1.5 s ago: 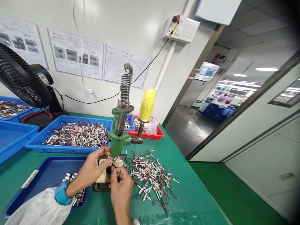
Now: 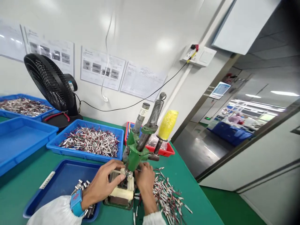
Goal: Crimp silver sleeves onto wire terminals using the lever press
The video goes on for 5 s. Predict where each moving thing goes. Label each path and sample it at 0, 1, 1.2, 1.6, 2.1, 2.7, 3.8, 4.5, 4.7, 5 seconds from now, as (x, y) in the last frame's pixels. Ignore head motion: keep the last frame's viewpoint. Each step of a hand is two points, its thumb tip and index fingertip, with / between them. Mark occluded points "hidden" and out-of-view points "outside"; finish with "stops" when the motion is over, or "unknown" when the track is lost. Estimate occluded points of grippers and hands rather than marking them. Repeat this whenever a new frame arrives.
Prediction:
wire lead with white terminal: hidden (142, 165) (131, 177) (124, 180) (124, 178) (126, 179) (126, 179) (127, 177) stops
silver sleeve: hidden hidden hidden (102, 170) (119, 168) (127, 173) (126, 176) (127, 174) stops
left hand: (124, 176)/(126, 171) (91, 179)/(94, 186) (92, 177)/(94, 183) (102, 169)/(102, 173) (120, 170)/(119, 166) (127, 172)/(125, 176) (123, 175)/(124, 172) stops
right hand: (138, 166)/(138, 167) (142, 168)/(140, 169) (132, 182)/(131, 181) (125, 181)/(122, 190) (124, 181)/(121, 190) (125, 181)/(122, 191) (161, 159)/(161, 157) (155, 164)/(155, 166) (152, 163)/(153, 164) (151, 158)/(151, 157)

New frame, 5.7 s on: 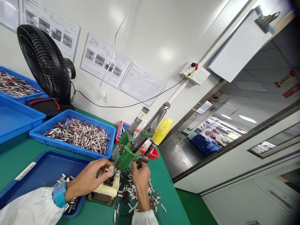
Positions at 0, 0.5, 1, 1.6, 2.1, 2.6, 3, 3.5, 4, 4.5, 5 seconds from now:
wire lead with white terminal: hidden (132, 166) (124, 181) (112, 176) (112, 176) (111, 175) (112, 175) (113, 174) (113, 174) (114, 173) (118, 172)
silver sleeve: hidden hidden hidden hidden (90, 175) (114, 169) (116, 171) (114, 172) (114, 171) (115, 170) (120, 172)
wire lead with white terminal: hidden hidden hidden hidden hidden hidden hidden hidden hidden (137, 169) (145, 169)
left hand: (111, 171)/(113, 168) (110, 171)/(113, 167) (117, 175)/(115, 176) (80, 176)/(84, 172) (87, 177)/(89, 175) (115, 168)/(115, 160) (117, 171)/(120, 165) (112, 172)/(113, 166) (112, 172)/(113, 167) (111, 171)/(112, 166) (121, 173)/(115, 176)
right hand: (132, 161)/(131, 162) (132, 166)/(130, 166) (126, 183)/(122, 184) (111, 177)/(107, 189) (113, 176)/(108, 189) (112, 177)/(107, 188) (112, 176)/(107, 188) (161, 125)/(162, 126) (156, 163)/(156, 160) (136, 167)/(135, 166) (147, 170)/(144, 166)

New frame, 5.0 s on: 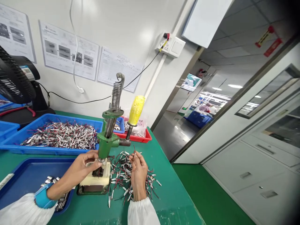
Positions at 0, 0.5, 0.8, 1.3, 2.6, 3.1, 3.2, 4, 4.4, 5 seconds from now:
wire lead with white terminal: (134, 153) (121, 167) (99, 170) (94, 172) (98, 170) (100, 165) (98, 165) (98, 164) (98, 164) hidden
silver sleeve: hidden hidden hidden (74, 164) (98, 164) (100, 162) (98, 162) (99, 161) (98, 162) hidden
left hand: (102, 163)/(100, 167) (65, 167)/(69, 163) (71, 176)/(73, 176) (75, 161)/(76, 157) (100, 161)/(105, 154) (97, 163)/(101, 155) (95, 164)/(99, 154) (94, 164)/(97, 160) (96, 165)/(99, 158) (73, 145)/(75, 139)
right hand: (135, 154)/(134, 152) (121, 172)/(123, 166) (99, 183)/(96, 174) (97, 181)/(93, 174) (101, 182)/(94, 174) (134, 160)/(138, 152) (143, 118)/(151, 112) (120, 150)/(122, 152) (124, 149)/(123, 149) (123, 150)/(125, 148)

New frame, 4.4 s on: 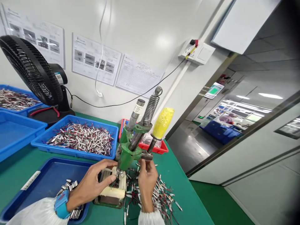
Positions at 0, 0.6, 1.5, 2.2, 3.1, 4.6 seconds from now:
press lever with yellow handle: (163, 123) (163, 123) (163, 123) (163, 123) (163, 123) (179, 169)
wire lead with white terminal: hidden (141, 160) (123, 178) (118, 176) (117, 178) (117, 180)
silver sleeve: hidden hidden hidden (94, 175) (118, 172) (117, 176)
left hand: (116, 175)/(118, 168) (96, 151)/(97, 144) (88, 181)/(90, 181) (92, 174)/(93, 176) (118, 170)/(120, 162) (115, 176)/(117, 170)
right hand: (142, 160)/(140, 159) (142, 162)/(142, 159) (122, 181)/(123, 183) (118, 178)/(114, 189) (118, 178)/(115, 191) (186, 138)/(179, 140)

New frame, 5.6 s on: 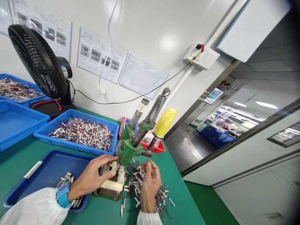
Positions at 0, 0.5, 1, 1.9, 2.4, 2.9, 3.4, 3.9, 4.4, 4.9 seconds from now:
press lever with yellow handle: (165, 123) (165, 123) (165, 123) (165, 123) (165, 123) (165, 123) (165, 123) (180, 164) (163, 122) (163, 122)
wire lead with white terminal: (148, 162) (146, 162) (128, 171) (117, 171) (116, 170) (116, 170) (120, 171) (116, 170) (117, 167) (120, 167)
silver sleeve: hidden hidden hidden (101, 159) (117, 166) (118, 166) (120, 167) (117, 167) (117, 164) (121, 166)
left hand: (115, 170)/(118, 160) (105, 151)/(107, 146) (85, 172)/(89, 174) (101, 159)/(102, 155) (119, 164)/(118, 156) (119, 164)/(121, 154) (119, 167)/(123, 159) (116, 168)/(117, 165) (115, 166)/(116, 163) (125, 171)/(122, 173)
right hand: (149, 163)/(147, 160) (148, 164)/(148, 159) (130, 175)/(127, 177) (116, 172)/(113, 185) (116, 173)/(113, 185) (116, 173)/(113, 183) (122, 176)/(120, 186) (193, 120)/(186, 125) (135, 158)/(134, 160) (136, 157)/(134, 155)

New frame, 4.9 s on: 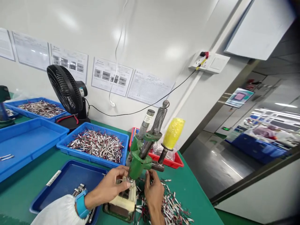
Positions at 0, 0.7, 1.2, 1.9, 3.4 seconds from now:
press lever with yellow handle: (173, 133) (173, 133) (173, 133) (173, 133) (189, 150)
wire lead with white terminal: hidden (149, 173) (129, 186) (126, 186) (126, 181)
silver sleeve: hidden hidden hidden (113, 175) (127, 178)
left hand: (134, 186)/(131, 188) (98, 184)/(104, 176) (100, 183)/(100, 189) (112, 175)/(114, 174) (124, 180)/(126, 175)
right hand: (147, 171)/(146, 170) (150, 175)/(150, 172) (128, 191)/(126, 191) (126, 189)/(124, 200) (188, 151)/(194, 147)

